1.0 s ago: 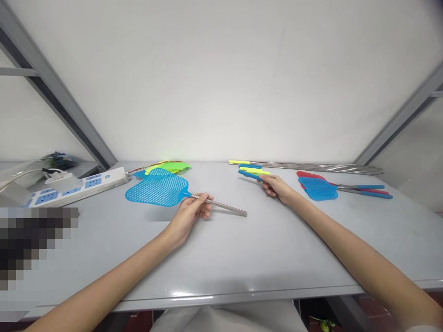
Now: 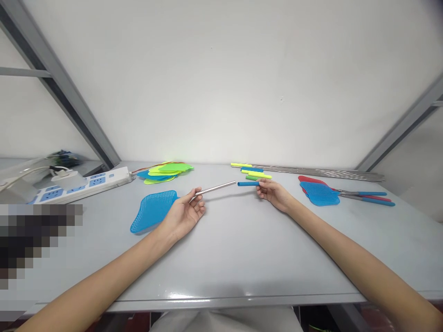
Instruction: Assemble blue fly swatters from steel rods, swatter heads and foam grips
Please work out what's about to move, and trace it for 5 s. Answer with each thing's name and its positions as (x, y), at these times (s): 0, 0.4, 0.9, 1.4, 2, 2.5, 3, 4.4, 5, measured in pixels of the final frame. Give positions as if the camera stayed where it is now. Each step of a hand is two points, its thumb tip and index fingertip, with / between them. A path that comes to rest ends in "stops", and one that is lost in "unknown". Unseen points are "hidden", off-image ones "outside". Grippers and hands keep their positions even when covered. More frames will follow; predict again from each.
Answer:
blue swatter head with steel rod: (155, 209) (156, 209) (155, 209) (156, 207) (156, 205) (154, 203) (155, 204) (156, 201) (155, 197)
blue foam grip: (249, 184) (249, 184) (249, 184) (249, 185) (249, 186) (248, 188) (243, 190) (239, 194) (238, 195)
left hand: (197, 193)/(200, 189) (198, 193)/(202, 189) (198, 193)/(201, 189) (199, 193)/(202, 190) (199, 194)/(202, 189) (198, 194)/(203, 189) (200, 195)/(206, 189) (207, 195)/(216, 190) (208, 195)/(216, 190)
right hand: (262, 184)/(259, 183) (261, 185)/(259, 183) (261, 185)/(259, 183) (261, 184)/(258, 184) (261, 184)/(258, 184) (260, 186)/(258, 187) (257, 185)/(255, 193) (252, 187)/(251, 203) (250, 193)/(252, 202)

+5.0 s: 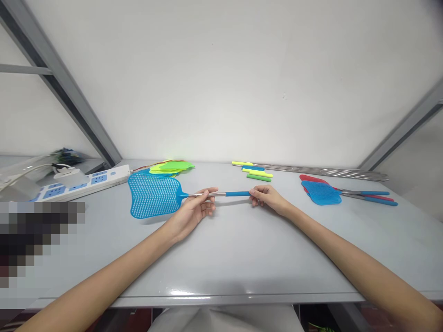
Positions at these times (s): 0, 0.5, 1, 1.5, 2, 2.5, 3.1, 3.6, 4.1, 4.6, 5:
blue swatter head with steel rod: (156, 195) (156, 194) (158, 190) (159, 178) (202, 141) (234, 142) (230, 150) (225, 152) (220, 154) stops
blue foam grip: (239, 194) (239, 194) (239, 202) (235, 213) (240, 218) (251, 216) (250, 218) (248, 217) (246, 217) stops
left hand: (208, 193)/(217, 189) (209, 194)/(217, 188) (211, 195)/(220, 193) (206, 191)/(217, 194) (225, 164)/(225, 175) (247, 163)/(247, 178) (245, 171)/(242, 186) (242, 173)/(239, 187) (239, 174)/(236, 187) (236, 176)/(235, 188) (236, 174)/(240, 182)
right hand: (251, 191)/(252, 200) (251, 193)/(253, 200) (245, 204)/(246, 208) (237, 214)/(237, 223) (241, 208)/(238, 228) (254, 204)/(251, 222) (252, 204)/(250, 224) (249, 206)/(248, 225) (247, 205)/(246, 225) (245, 206)/(245, 225) (245, 205)/(242, 223)

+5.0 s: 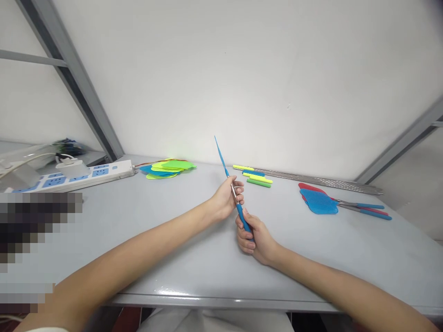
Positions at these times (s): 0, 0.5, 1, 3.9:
blue swatter head with steel rod: (221, 158) (224, 148) (216, 152) (226, 151)
left hand: (238, 177)/(242, 185) (225, 156)/(234, 166) (230, 158)/(244, 166) (219, 189)/(225, 169)
right hand: (246, 208)/(241, 225) (239, 214)/(236, 218) (239, 214)/(241, 226) (242, 209)/(243, 220)

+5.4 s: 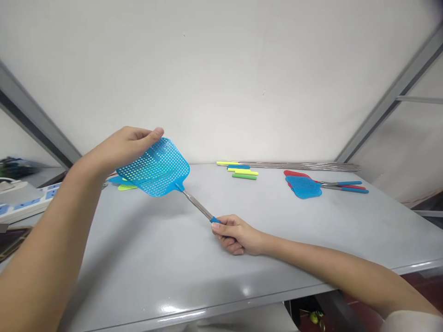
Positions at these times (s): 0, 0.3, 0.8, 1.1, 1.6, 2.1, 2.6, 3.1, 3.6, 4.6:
blue swatter head with steel rod: (158, 169) (158, 170) (162, 165) (162, 164) (163, 162) (164, 162) (163, 163) (163, 163) (161, 165) (163, 168)
blue foam grip: (221, 227) (223, 228) (224, 231) (226, 231) (227, 230) (229, 232) stops
left hand: (164, 136)/(161, 147) (170, 158)/(165, 161) (178, 159)/(169, 155) (178, 157)/(166, 152) (179, 158)/(166, 150) (176, 157)/(166, 149) (179, 156)/(164, 151) (181, 158)/(165, 153) (180, 157)/(162, 154) (180, 158)/(152, 156)
right hand: (215, 227)/(225, 234) (216, 226)/(225, 236) (218, 230)/(228, 237) (220, 230)/(230, 238) (221, 231)/(231, 238) (221, 229)/(228, 238) (222, 226)/(228, 239) (222, 224)/(228, 238) (223, 223)/(226, 240) (222, 222)/(216, 232)

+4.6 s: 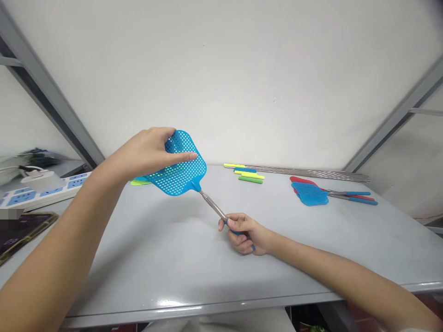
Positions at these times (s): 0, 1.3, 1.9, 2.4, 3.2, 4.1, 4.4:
blue swatter head with steel rod: (178, 166) (181, 169) (180, 169) (178, 168) (176, 166) (223, 173) (234, 176)
blue foam grip: (238, 232) (239, 235) (239, 235) (238, 234) (239, 227) (281, 173) (290, 167)
left hand: (194, 158)/(169, 155) (194, 163)/(180, 157) (194, 162)/(180, 157) (194, 161)/(177, 156) (191, 155)/(180, 157) (216, 163)/(213, 171) (228, 169)/(221, 183)
right hand: (229, 222)/(222, 231) (230, 222)/(219, 233) (229, 224)/(218, 231) (229, 222)/(219, 226) (230, 215)/(218, 221) (269, 171)/(263, 167) (268, 169)/(262, 166)

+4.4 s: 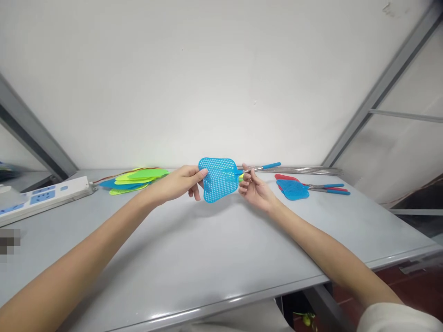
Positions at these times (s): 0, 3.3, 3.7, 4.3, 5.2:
blue swatter head with steel rod: (219, 178) (286, 191) (287, 191) (314, 172) (294, 176)
blue foam grip: (271, 166) (312, 180) (314, 179) (328, 188) (349, 200)
left hand: (212, 172)/(206, 186) (153, 182)/(154, 174) stops
right hand: (252, 170)/(246, 167) (297, 186)/(307, 193) (302, 189)/(299, 182) (311, 178)/(307, 180) (310, 185)/(307, 182)

